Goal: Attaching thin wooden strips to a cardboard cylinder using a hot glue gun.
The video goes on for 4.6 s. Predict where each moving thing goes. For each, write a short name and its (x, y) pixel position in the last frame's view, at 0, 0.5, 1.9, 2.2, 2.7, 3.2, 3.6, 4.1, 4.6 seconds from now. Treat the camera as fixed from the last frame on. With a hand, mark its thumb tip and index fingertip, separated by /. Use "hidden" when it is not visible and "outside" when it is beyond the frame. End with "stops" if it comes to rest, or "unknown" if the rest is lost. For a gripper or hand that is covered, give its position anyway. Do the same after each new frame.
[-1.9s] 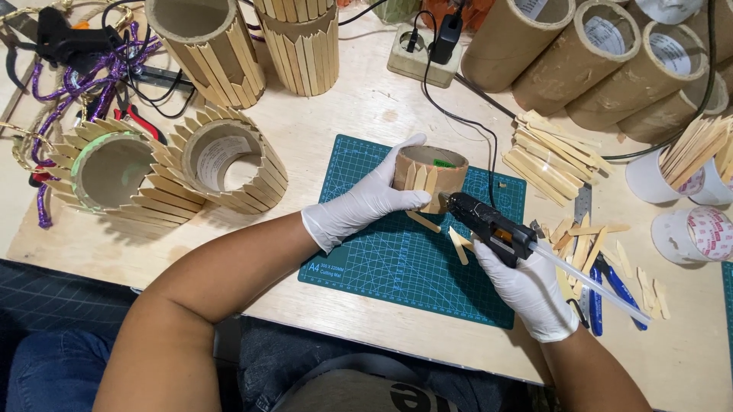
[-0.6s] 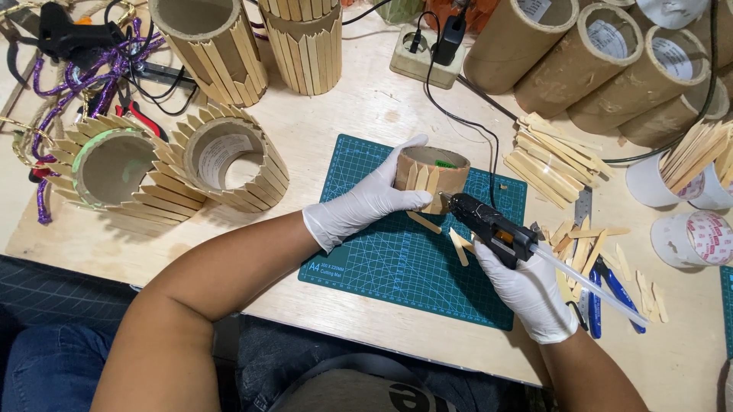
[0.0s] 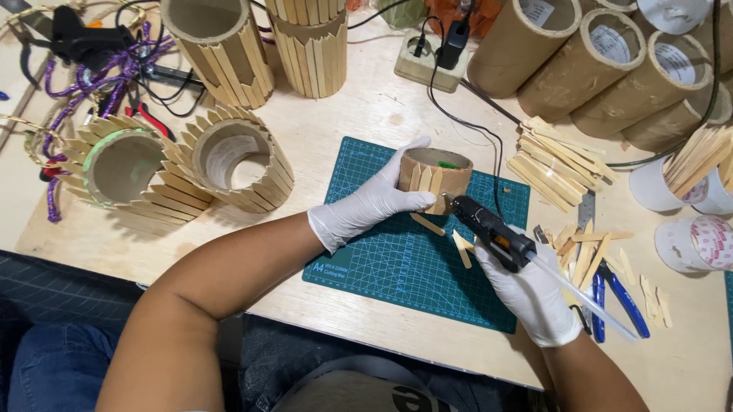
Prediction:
short cardboard cylinder partly covered with wooden strips: (435, 182) (425, 165) (427, 169) (430, 170) (433, 175) (437, 181) (439, 189) (440, 193) (441, 198)
black hot glue gun with glue stick: (495, 231) (535, 189) (586, 10) stops
thin pointed wooden strip: (427, 224) (427, 224) (422, 225) (430, 251) (465, 204) (475, 205) (473, 211) (470, 220) (455, 218)
left hand: (438, 206)/(430, 143) (431, 195)/(412, 118) (436, 187)/(424, 130) (437, 190)/(424, 128) (439, 203)/(426, 132) (439, 207)/(431, 139) (439, 215)/(433, 151) (440, 219)/(440, 159) (444, 226)/(444, 162)
right hand: (469, 242)/(483, 235) (529, 213)/(547, 176) (432, 234)/(432, 223) (441, 251)/(417, 231) (465, 213)/(471, 164) (463, 228)/(477, 166) (463, 232)/(482, 173) (457, 243)/(482, 187) (438, 244)/(456, 189)

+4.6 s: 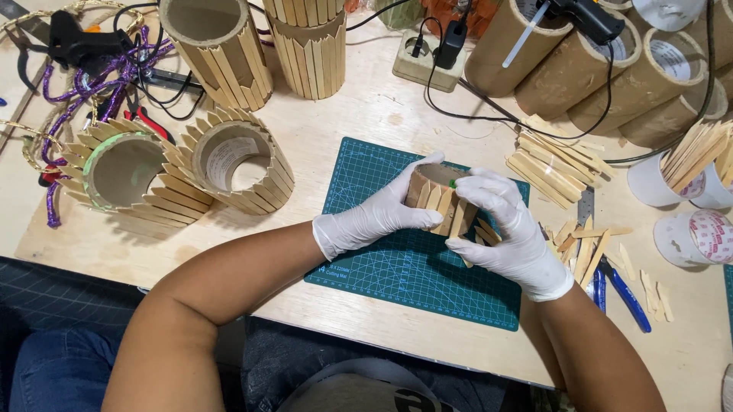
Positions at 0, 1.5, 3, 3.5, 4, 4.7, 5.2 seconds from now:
left hand: (446, 227)/(444, 164) (446, 227)/(444, 166) (447, 228)/(443, 163) (448, 227)/(443, 162) (447, 228)/(442, 162) (448, 233)/(445, 164) (441, 229)/(430, 144)
right hand: (440, 246)/(457, 190) (437, 241)/(458, 182) (432, 235)/(455, 181) (432, 241)/(456, 181) (434, 235)/(454, 183) (446, 226)/(457, 181) (447, 229)/(479, 177)

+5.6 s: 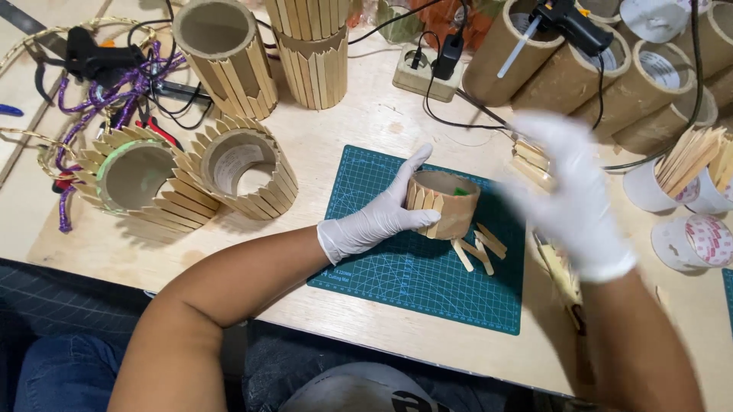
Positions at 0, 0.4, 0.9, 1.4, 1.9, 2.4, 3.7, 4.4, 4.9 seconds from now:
short cardboard cylinder partly covered with wooden strips: (442, 205) (438, 201) (434, 184) (439, 195) (442, 196) (435, 181) stops
black hot glue gun with glue stick: (572, 22) (559, 5) (630, 29) (536, 215) (515, 223) (498, 235) stops
thin pointed wooden strip: (436, 214) (430, 209) (427, 184) (437, 197) (438, 203) (432, 187) (438, 196) stops
left hand: (439, 221)/(429, 147) (430, 209)/(425, 148) (425, 183)/(420, 149) (437, 204)/(425, 149) (438, 218)/(426, 149) (440, 201)/(429, 140) (439, 213)/(428, 144) stops
right hand: (496, 169)/(527, 118) (560, 27)/(587, 15) (630, 58)/(619, 39) (507, 232)/(505, 237) (486, 241)/(491, 266) (470, 250)/(477, 252) (481, 238)/(490, 236) (509, 222)/(503, 231) (504, 231)/(500, 240)

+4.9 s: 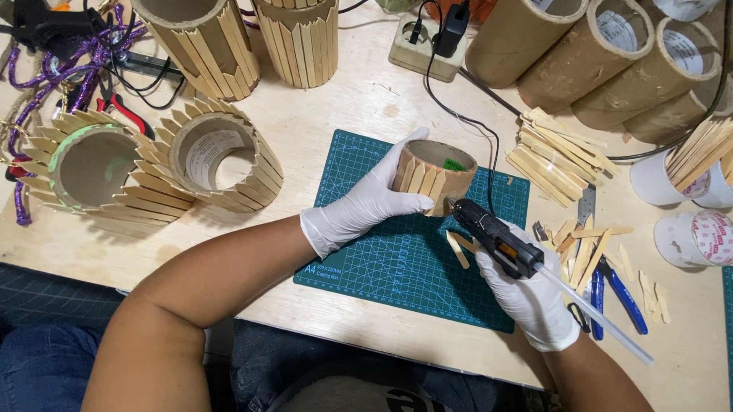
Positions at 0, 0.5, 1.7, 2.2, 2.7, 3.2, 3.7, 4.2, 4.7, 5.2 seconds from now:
black hot glue gun with glue stick: (498, 238) (498, 238) (496, 238) (491, 243) (634, 36) outside outside outside outside outside
thin pointed wooden strip: (436, 192) (436, 192) (435, 191) (434, 191) (428, 179) (429, 188) (429, 182) (427, 180) stops
thin pointed wooden strip: (458, 252) (458, 252) (458, 252) (458, 252) (458, 252) (458, 252) (458, 252) (448, 253) (487, 193) (482, 182)
left hand: (434, 210)/(426, 133) (435, 211)/(427, 134) (436, 210)/(427, 133) (429, 205)/(413, 120) (423, 194)/(412, 122) (424, 199)/(417, 129) (434, 202)/(418, 127) (431, 199)/(417, 124) (421, 197)/(420, 133) (419, 194)/(421, 134)
right hand: (502, 227)/(497, 236) (496, 229)/(496, 235) (506, 225)/(503, 234) (473, 246)/(476, 218) (587, 86)/(590, 60) (595, 10)/outside (476, 248)/(461, 225) (453, 258)/(446, 243) (477, 204)/(484, 159) (471, 210)/(488, 147)

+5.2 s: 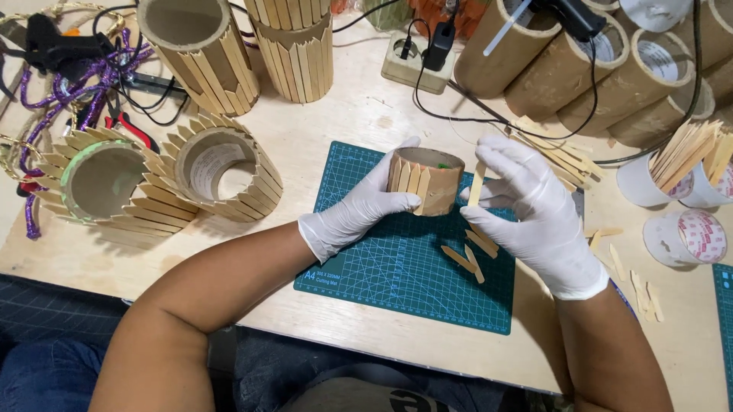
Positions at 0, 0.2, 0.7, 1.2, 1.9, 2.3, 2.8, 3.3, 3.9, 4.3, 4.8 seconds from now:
thin pointed wooden strip: (476, 185) (469, 190) (426, 261) (445, 243) (476, 214) (460, 187) (479, 178) (449, 197) (440, 196) (446, 196) (439, 192)
right hand: (467, 212)/(480, 152) (455, 219)/(473, 155) (481, 196)/(486, 189) (465, 287)/(430, 267) (467, 208)/(468, 182) (447, 223)/(466, 161) (460, 199)/(491, 148) (433, 220)/(468, 164) (428, 219)/(459, 167) (429, 222)/(463, 167) (426, 215)/(456, 167)

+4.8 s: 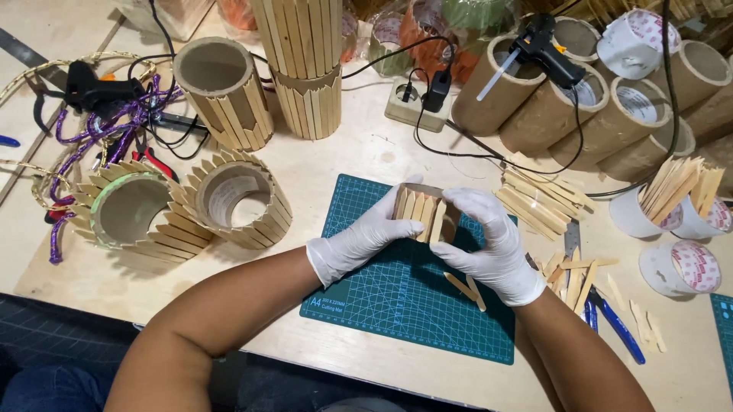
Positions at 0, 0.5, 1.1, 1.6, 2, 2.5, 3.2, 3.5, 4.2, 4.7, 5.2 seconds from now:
thin pointed wooden strip: (438, 221) (436, 220) (433, 220) (434, 220) (434, 221) (434, 222) (434, 223) (427, 231) (422, 228) (429, 232) (436, 236)
left hand: (429, 229)/(425, 176) (429, 229)/(423, 177) (429, 229)/(420, 175) (430, 232)/(418, 174) (430, 234)/(418, 174) (427, 235)/(415, 174) (428, 238)/(417, 173) (427, 237)/(407, 164) (418, 234)/(405, 166) (426, 242)/(410, 173) (430, 254)/(415, 173)
right hand: (426, 243)/(453, 198) (424, 242)/(450, 194) (423, 243)/(445, 193) (425, 240)/(444, 195) (422, 244)/(444, 196) (419, 243)/(438, 197) (421, 244)/(442, 196) (409, 250)/(426, 208) (535, 67)/(559, 41) (423, 268)/(438, 205) (426, 259)/(444, 212)

